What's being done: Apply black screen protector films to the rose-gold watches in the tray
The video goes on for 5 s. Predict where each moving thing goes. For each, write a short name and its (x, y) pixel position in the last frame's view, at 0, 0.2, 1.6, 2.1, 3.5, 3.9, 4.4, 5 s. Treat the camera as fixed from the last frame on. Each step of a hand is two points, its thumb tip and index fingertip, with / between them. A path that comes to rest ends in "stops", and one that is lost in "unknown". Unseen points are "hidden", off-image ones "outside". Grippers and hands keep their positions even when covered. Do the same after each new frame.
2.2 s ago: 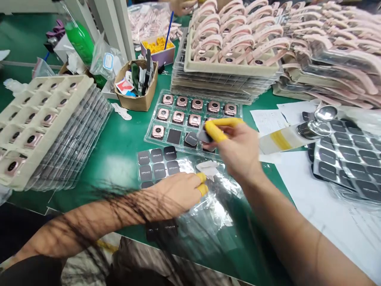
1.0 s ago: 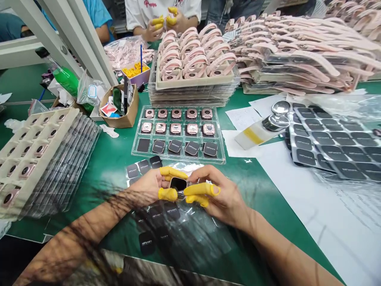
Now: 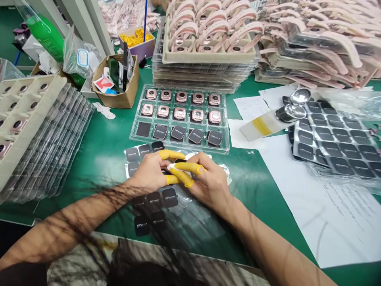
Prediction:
rose-gold watch: (176, 168) (179, 160) (174, 157) (174, 157) (172, 155) (174, 158) (173, 157) (175, 161)
white wiping cloth: (172, 168) (237, 166) stops
clear backing sheet of black films: (170, 195) (170, 195) (170, 195) (171, 184) (166, 186) (170, 182) (170, 180) (171, 191)
black screen protector film: (158, 222) (158, 222) (158, 222) (157, 205) hidden (159, 205) (163, 204) (189, 168)
left hand: (186, 180)/(183, 156) (185, 175)/(182, 151) (181, 170)/(180, 147) (181, 172)/(180, 147) (181, 174)/(179, 149) (182, 174)/(180, 148) (182, 173)/(181, 148) (183, 175)/(182, 153)
right hand: (180, 161)/(178, 161) (193, 171)/(193, 160) unknown

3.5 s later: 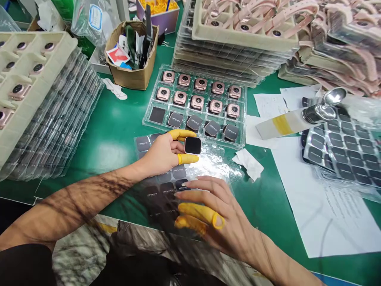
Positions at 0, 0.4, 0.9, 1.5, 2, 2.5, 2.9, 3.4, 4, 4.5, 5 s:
rose-gold watch: (192, 145) (194, 149) (193, 148) (194, 151) (197, 154) (197, 154) (198, 150) (157, 114) stops
rose-gold watch: (163, 94) (163, 94) (163, 94) (163, 94) (163, 94) (163, 94) (163, 94) (163, 94) (161, 90) (202, 144) (194, 137)
white wiping cloth: (248, 164) (248, 164) (248, 164) (248, 164) (248, 164) (248, 164) (248, 164) (248, 164) (248, 164) (248, 164) (228, 159)
black screen protector film: hidden (170, 195) (174, 194) (214, 159) (199, 153) (198, 153) (197, 151) (157, 114) stops
left hand: (198, 166)/(197, 140) (199, 166)/(197, 139) (198, 165)/(197, 139) (197, 167)/(199, 145) (195, 166)/(197, 151) (197, 166)/(199, 153) (203, 169)/(198, 145) (154, 125)/(152, 111) (161, 96)/(159, 96) (218, 147)/(196, 140) (212, 145)/(195, 129)
right hand: (188, 217)/(173, 207) (182, 196)/(175, 194) (184, 193)/(184, 192) (221, 171)/(220, 163) (204, 153)/(205, 152) (201, 151)/(203, 152) (214, 143)/(216, 140) (182, 164)/(178, 160) (181, 164)/(177, 162) (218, 157)/(217, 149) unknown

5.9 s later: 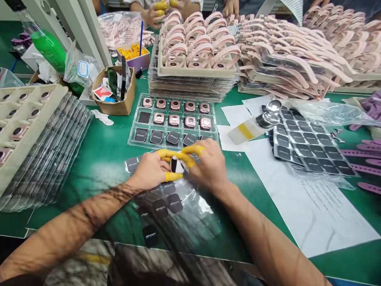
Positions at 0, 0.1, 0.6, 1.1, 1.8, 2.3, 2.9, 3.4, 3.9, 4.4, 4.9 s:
rose-gold watch: (177, 164) (178, 163) (175, 159) (176, 159) (179, 167) (180, 167) (173, 156) (143, 117) stops
rose-gold watch: (159, 118) (159, 118) (159, 118) (159, 118) (159, 118) (159, 118) (159, 118) (159, 118) (157, 117) (174, 165) (172, 159)
white wiping cloth: (180, 163) (198, 147) (202, 159) stops
clear backing sheet of black films: (171, 199) (171, 199) (171, 199) (172, 189) (174, 198) stops
black screen protector film: (151, 235) (151, 235) (151, 235) (163, 205) (179, 167) (180, 166) (172, 157) (142, 117) stops
left hand: (183, 182)/(181, 160) (182, 181)/(180, 159) (183, 174)/(179, 153) (183, 177)/(179, 153) (181, 179)/(184, 160) (182, 179)/(183, 161) (179, 152)/(172, 149) (148, 113)/(148, 110) (162, 120)/(161, 122) (186, 160)/(177, 157) (184, 175)/(173, 151)
right hand: (184, 157)/(185, 159) (188, 154)/(191, 156) (170, 216)/(162, 204) (168, 224)/(152, 230) (178, 165)/(187, 162) (179, 164)/(187, 161) (180, 167)/(177, 161) (165, 184)/(161, 186) unknown

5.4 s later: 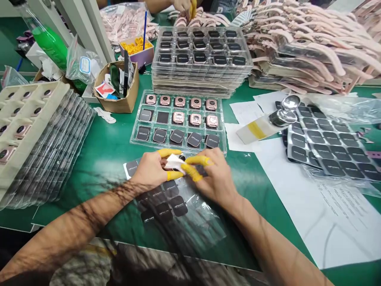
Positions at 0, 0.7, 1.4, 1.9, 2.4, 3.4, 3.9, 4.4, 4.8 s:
rose-gold watch: (178, 163) (174, 168) (180, 162) (178, 161) (182, 170) (182, 170) (182, 170) (175, 160) (167, 151)
white wiping cloth: (175, 163) (175, 166) (198, 149) stops
black screen protector film: (178, 206) (178, 206) (179, 209) (180, 190) (182, 170) (182, 169) (182, 170) (182, 170) (167, 151)
left hand: (184, 177)/(182, 156) (186, 184)/(184, 163) (189, 179)/(185, 157) (186, 179)/(183, 155) (182, 182)/(188, 169) (183, 182)/(180, 179) (183, 182)/(179, 180) unknown
right hand: (181, 161)/(181, 162) (186, 162)/(184, 164) (182, 208)/(176, 196) (196, 207)/(193, 217) (181, 168)/(189, 165) (179, 170)/(188, 164) (181, 168)/(189, 165) (179, 168)/(189, 161) (178, 175)/(176, 167)

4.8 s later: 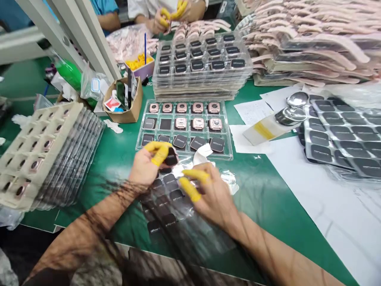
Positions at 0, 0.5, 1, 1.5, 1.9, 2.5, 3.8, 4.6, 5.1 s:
rose-gold watch: (170, 156) (168, 143) (167, 132) (166, 124) stops
rose-gold watch: (181, 123) (181, 120) (185, 119) (187, 173) (186, 180) (184, 166) (187, 165) (190, 174) (189, 174)
white wiping cloth: (202, 154) (202, 154) (202, 154) (202, 154) (202, 154) (203, 155) (208, 160) stops
clear backing sheet of black films: (183, 208) (183, 208) (183, 208) (183, 208) (183, 208) (183, 208) (179, 198) (182, 207) (182, 207)
black screen protector film: (170, 156) (168, 143) (167, 132) (166, 124) stops
black screen protector film: (169, 223) (169, 223) (169, 223) (169, 223) (169, 223) (169, 223) hidden (188, 173) (188, 174)
left hand: (176, 146)/(171, 147) (180, 118)/(178, 118) (185, 124)/(185, 126) (201, 176)/(193, 173) (199, 191)/(189, 182) (194, 184)/(185, 158) (192, 182)/(186, 160) (195, 188)/(192, 167) (194, 187)/(192, 167)
right hand: (183, 180)/(179, 172) (169, 195)/(165, 190) unknown

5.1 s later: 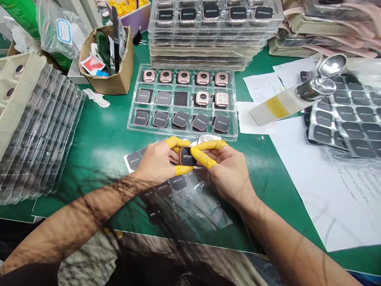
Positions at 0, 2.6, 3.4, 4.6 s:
rose-gold watch: (188, 156) (179, 99) stops
rose-gold watch: (202, 98) (178, 139) hidden (180, 142)
white wiping cloth: (208, 138) (204, 144) (178, 152) hidden
clear backing sheet of black films: (180, 193) (180, 193) (180, 193) (178, 175)
black screen protector film: (188, 156) (179, 99) stops
left hand: (194, 171)/(192, 149) (202, 151)/(178, 131) unknown
right hand: (187, 153)/(195, 150) (200, 155)/(199, 142) (189, 148)/(187, 148) (166, 191)/(154, 198)

